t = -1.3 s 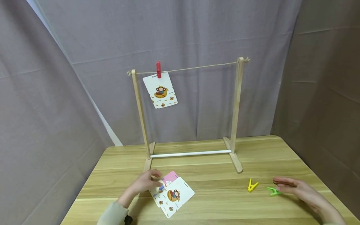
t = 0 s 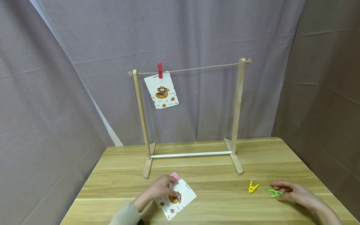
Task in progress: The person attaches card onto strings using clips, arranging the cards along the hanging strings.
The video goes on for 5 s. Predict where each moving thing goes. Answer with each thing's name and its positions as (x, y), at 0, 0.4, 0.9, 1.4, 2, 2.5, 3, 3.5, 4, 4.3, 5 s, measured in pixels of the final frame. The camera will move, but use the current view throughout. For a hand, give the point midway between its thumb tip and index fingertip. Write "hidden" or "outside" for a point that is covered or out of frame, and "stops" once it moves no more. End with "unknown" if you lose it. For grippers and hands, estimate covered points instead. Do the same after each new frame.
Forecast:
white monkey card: (176, 199) (177, 200) (177, 201) (176, 205) (176, 208) (177, 207) (176, 208) (176, 208) (176, 207) (176, 204) (177, 192)
left hand: (183, 188) (186, 190) (184, 192) (184, 195) (185, 199) (186, 198) (185, 201) (185, 199) (186, 199) (187, 195) (186, 180)
right hand: (279, 188) (278, 191) (278, 191) (274, 192) (273, 192) (273, 191) (273, 191) (273, 191) (273, 190) (274, 189) (276, 186)

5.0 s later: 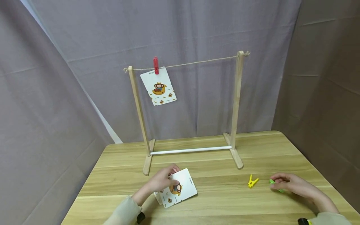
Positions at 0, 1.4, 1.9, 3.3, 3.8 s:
white monkey card: (177, 188) (171, 165) (170, 155) (168, 121) (164, 111)
green clothespin: (275, 184) (268, 164) (268, 151) (269, 116) (268, 104)
left hand: (186, 176) (177, 158) (177, 149) (171, 115) (167, 106)
right hand: (276, 181) (273, 159) (272, 145) (275, 110) (276, 98)

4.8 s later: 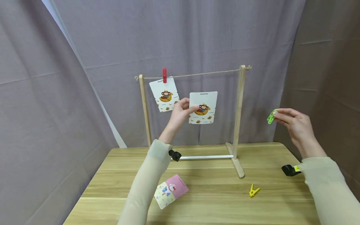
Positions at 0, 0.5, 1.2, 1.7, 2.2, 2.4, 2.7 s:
white monkey card: (202, 108) (212, 103) (221, 96) (224, 90) (220, 88) stops
green clothespin: (272, 117) (270, 117) (274, 115) (278, 114) (278, 91) (277, 76) (283, 62)
left hand: (203, 106) (212, 101) (220, 94) (223, 88) (219, 86) stops
right hand: (279, 112) (277, 112) (281, 110) (286, 110) (287, 86) (286, 71) (291, 56)

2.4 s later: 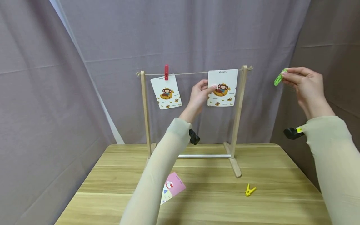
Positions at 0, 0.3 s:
green clothespin: (280, 77) (286, 63)
right hand: (288, 73) (294, 58)

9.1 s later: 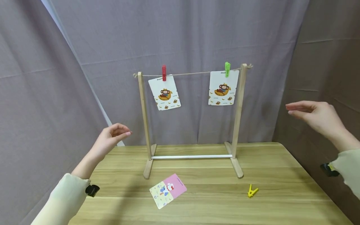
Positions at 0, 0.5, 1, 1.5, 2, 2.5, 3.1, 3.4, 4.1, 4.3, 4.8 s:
left hand: (137, 132) (127, 155) (132, 168) (140, 174) (144, 176) (149, 177) (161, 178) (166, 180) (173, 183) (175, 187) (175, 189)
right hand: (291, 108) (302, 137) (303, 158) (297, 169) (290, 177) (289, 178) (286, 183) (284, 185) (285, 186) (287, 187) (289, 187)

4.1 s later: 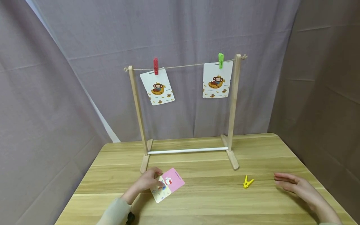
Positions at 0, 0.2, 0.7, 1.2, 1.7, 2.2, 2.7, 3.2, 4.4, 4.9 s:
pink and yellow cartoon card: (167, 184) (168, 187) (168, 189) stops
yellow clothespin: (247, 182) (247, 182) (247, 182) (247, 182) (247, 182) (247, 182) (247, 182) (247, 182) (246, 179) (249, 174)
left hand: (169, 178) (171, 182) stops
right hand: (281, 177) (282, 178) (284, 178) (282, 178) (270, 176) (261, 176) (257, 178) (256, 180) (256, 179) (257, 172)

